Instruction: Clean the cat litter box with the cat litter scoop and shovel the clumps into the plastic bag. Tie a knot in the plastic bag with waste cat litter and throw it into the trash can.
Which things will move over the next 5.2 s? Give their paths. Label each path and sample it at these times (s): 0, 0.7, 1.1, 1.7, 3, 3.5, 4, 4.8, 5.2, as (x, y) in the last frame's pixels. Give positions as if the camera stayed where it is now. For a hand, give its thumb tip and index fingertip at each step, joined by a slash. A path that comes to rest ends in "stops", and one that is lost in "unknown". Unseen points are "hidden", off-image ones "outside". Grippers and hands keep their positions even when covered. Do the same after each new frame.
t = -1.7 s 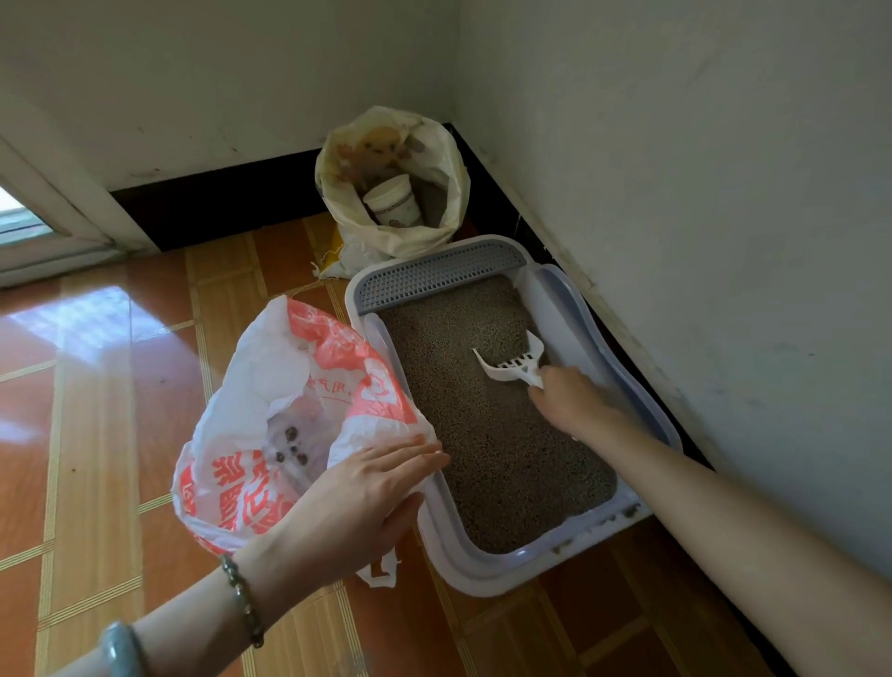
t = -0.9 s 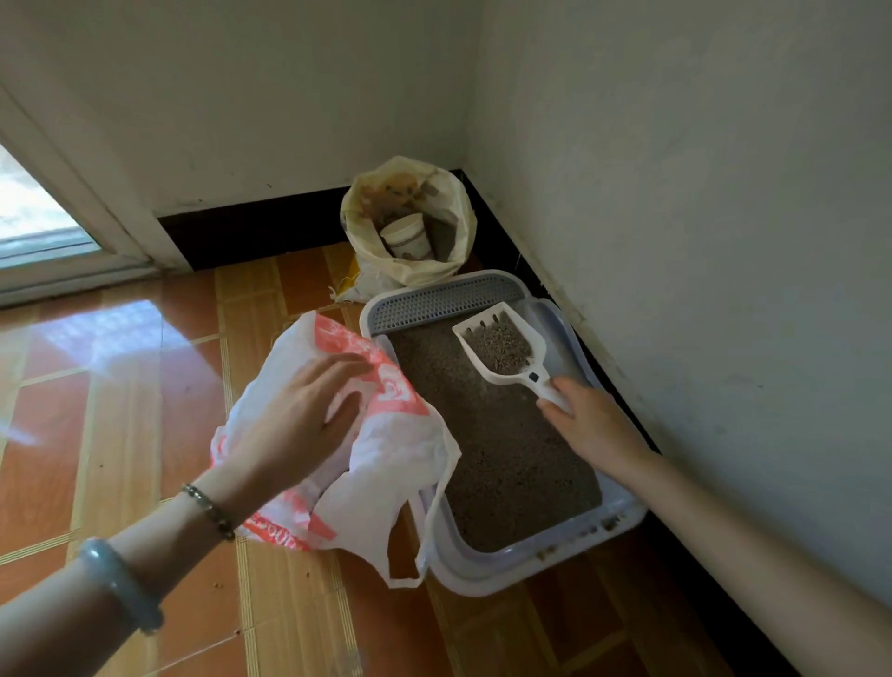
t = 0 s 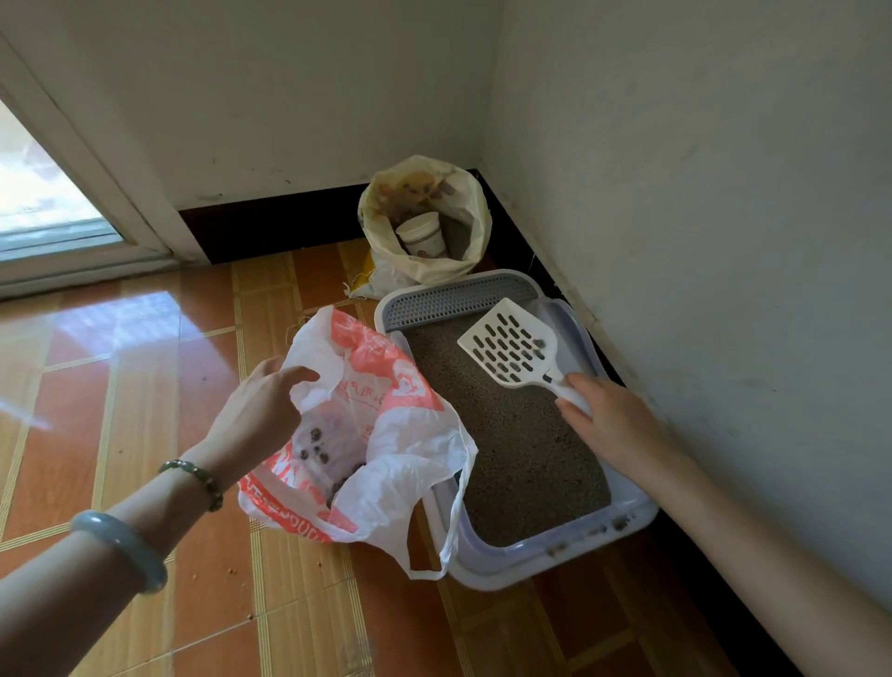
white slotted litter scoop: (521, 355) (527, 349) (532, 362) (465, 339) (393, 364) (492, 534) (508, 658) outside outside
white plastic bag with red print: (355, 437) (357, 439) (354, 442) (355, 440) (341, 452) (357, 442) (362, 441) (354, 438) (348, 440)
left hand: (280, 399)/(317, 374) (284, 384)/(298, 358) (283, 392)/(300, 365) (268, 407)/(295, 361) (240, 402)/(274, 366) (275, 420)/(305, 385) (281, 430)/(307, 392) (280, 403)/(293, 377) (243, 355)/(253, 405)
right hand: (558, 397)/(556, 386) (568, 388)/(564, 374) (574, 401)/(570, 388) (535, 375)/(529, 353) (484, 395)/(478, 362) (571, 539)/(541, 511) (578, 655)/(558, 633) (517, 556)/(486, 524) (473, 489)/(457, 483)

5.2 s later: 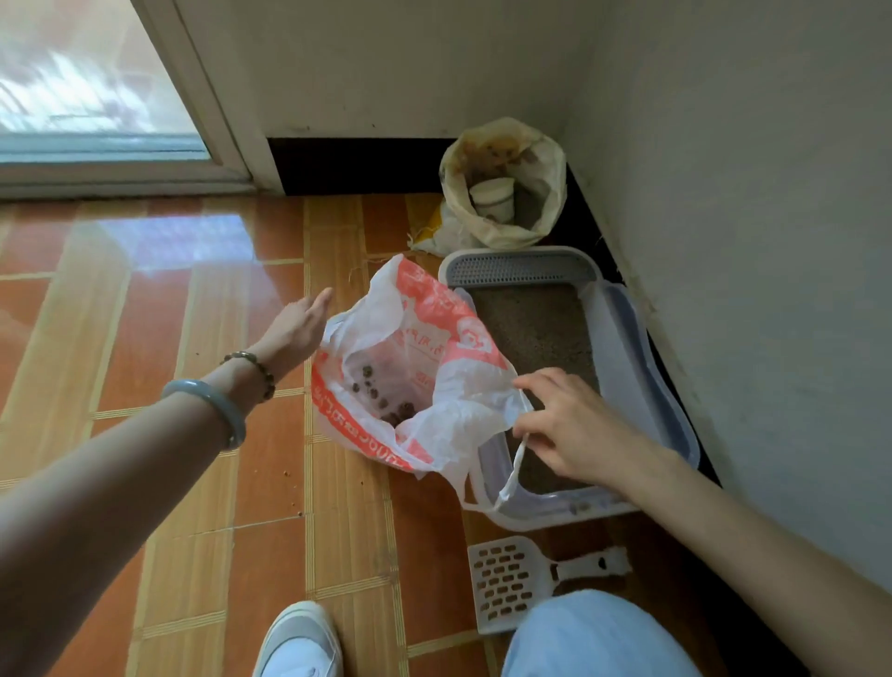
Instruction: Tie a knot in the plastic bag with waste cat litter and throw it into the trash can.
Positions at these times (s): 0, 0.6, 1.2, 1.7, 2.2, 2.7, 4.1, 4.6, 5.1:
white plastic bag with red print: (415, 377) (422, 376) (363, 285) (271, 124) (220, 158) (215, 249) (259, 177) (162, 165) outside
left hand: (331, 285)/(329, 332) (336, 343)/(337, 346) (250, 45)/(258, 109) outside outside outside outside outside outside
right hand: (524, 439)/(510, 432) (525, 388)/(523, 392) (508, 52)/(498, 66) outside outside outside outside outside outside

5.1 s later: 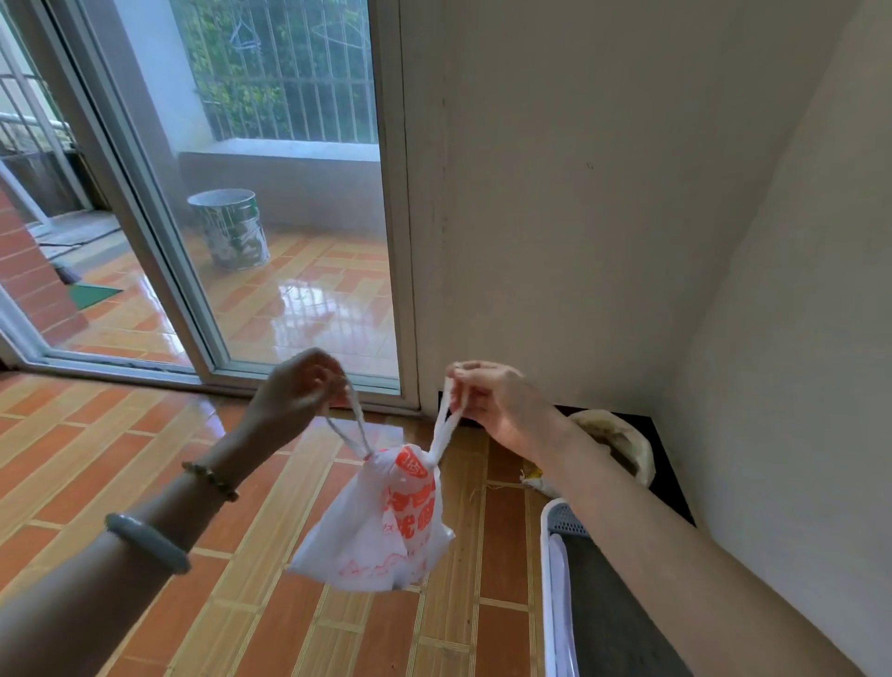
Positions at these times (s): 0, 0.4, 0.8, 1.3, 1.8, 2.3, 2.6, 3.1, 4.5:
white plastic bag with red print: (383, 519) (393, 493) (350, 350) outside outside outside outside outside outside
left hand: (340, 388)/(340, 382) (380, 383)/(367, 369) (305, 289)/(306, 276) outside outside outside outside outside (112, 10)/(112, 5)
right hand: (450, 377)/(441, 379) (372, 403)/(359, 376) (299, 268)/(275, 266) outside outside outside outside outside (128, 1)/(126, 1)

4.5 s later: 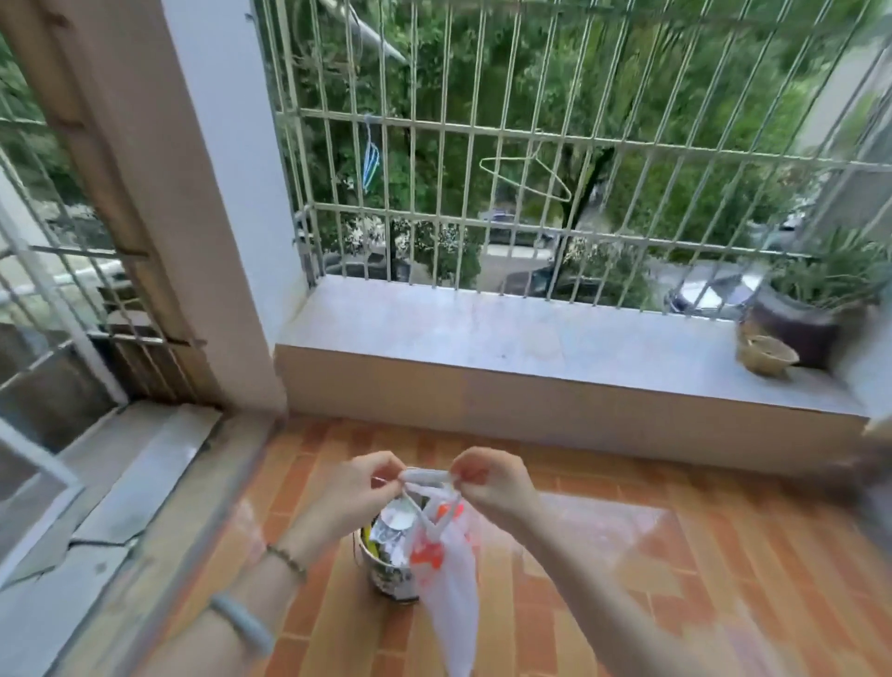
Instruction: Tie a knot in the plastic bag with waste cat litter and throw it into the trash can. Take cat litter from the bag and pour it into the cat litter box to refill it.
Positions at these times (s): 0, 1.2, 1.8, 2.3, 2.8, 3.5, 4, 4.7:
white plastic bag with red print: (443, 572) (435, 471) (443, 420) (443, 420) hidden hidden hidden hidden
left hand: (401, 484)/(408, 484) (425, 458)/(429, 461) (452, 405)/(462, 391) (549, 356)/(581, 320) (646, 475)/(715, 445) unknown
right hand: (460, 482)/(447, 473) (450, 471)/(446, 470) (481, 419)/(481, 404) (589, 377)/(611, 343) (707, 502)/(795, 479) unknown

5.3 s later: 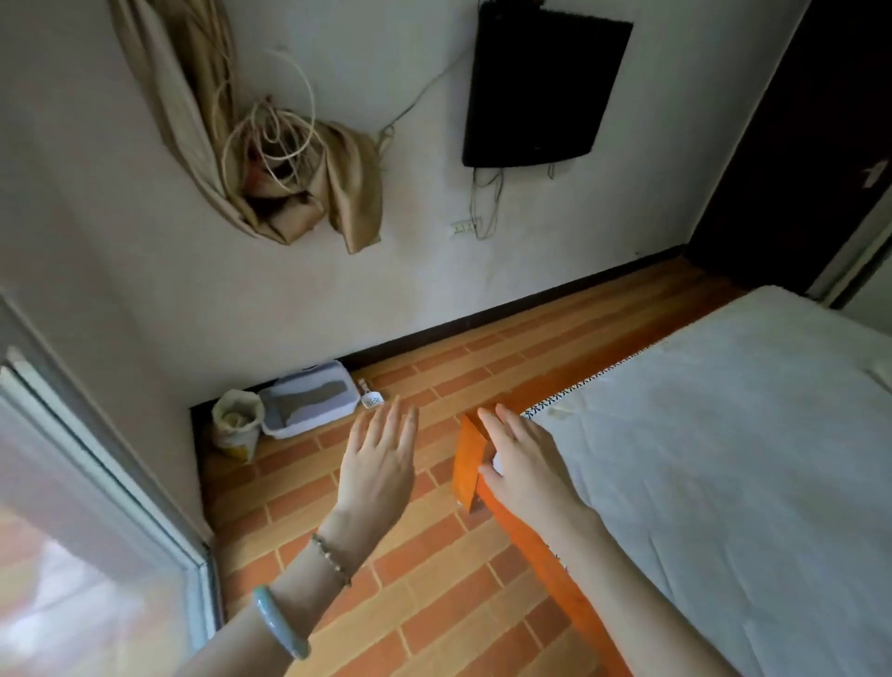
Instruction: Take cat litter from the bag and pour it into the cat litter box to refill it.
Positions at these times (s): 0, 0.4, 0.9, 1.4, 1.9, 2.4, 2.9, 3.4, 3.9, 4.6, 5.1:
left hand: (404, 485)/(404, 419) (366, 429)/(355, 383) (302, 346)/(291, 313) (272, 303)/(258, 284) (251, 305)/(227, 294) (230, 367)/(208, 356) (232, 422)/(214, 413) (237, 433)/(220, 424) (220, 419)/(211, 414) (225, 420)/(215, 414) (231, 422)/(210, 417)
right hand: (479, 455)/(480, 397) (422, 383)/(416, 339) (344, 303)/(336, 273) (315, 280)/(304, 260) (282, 281)/(265, 268) (253, 341)/(238, 330) (245, 400)/(233, 393) (239, 426)/(229, 416) (241, 422)/(231, 410) (234, 427)/(227, 425) (228, 424)/(223, 419)

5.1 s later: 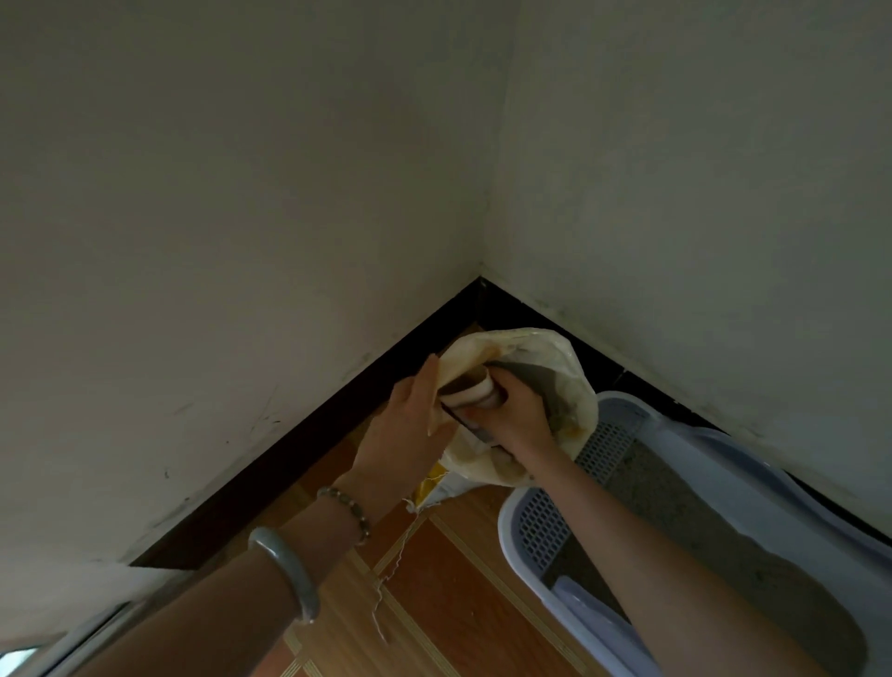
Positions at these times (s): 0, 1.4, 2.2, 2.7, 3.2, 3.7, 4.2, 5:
white paper cup: (472, 392) (629, 385) (800, 514) (855, 571) (865, 573) (866, 565) (891, 637) (795, 546)
left hand: (452, 413)/(432, 346) (477, 412)/(456, 341) (643, 667)/(656, 642) (614, 638)/(658, 637) (673, 651)/(665, 643) (641, 652)/(684, 661) (652, 668)/(676, 662) (604, 609)/(645, 589)
right hand: (457, 401)/(472, 372) (588, 411)/(629, 348) (776, 555)/(787, 471) (824, 597)/(839, 513) (862, 625)/(875, 539) (866, 617)/(875, 531) outside/(883, 598) (765, 591)/(769, 483)

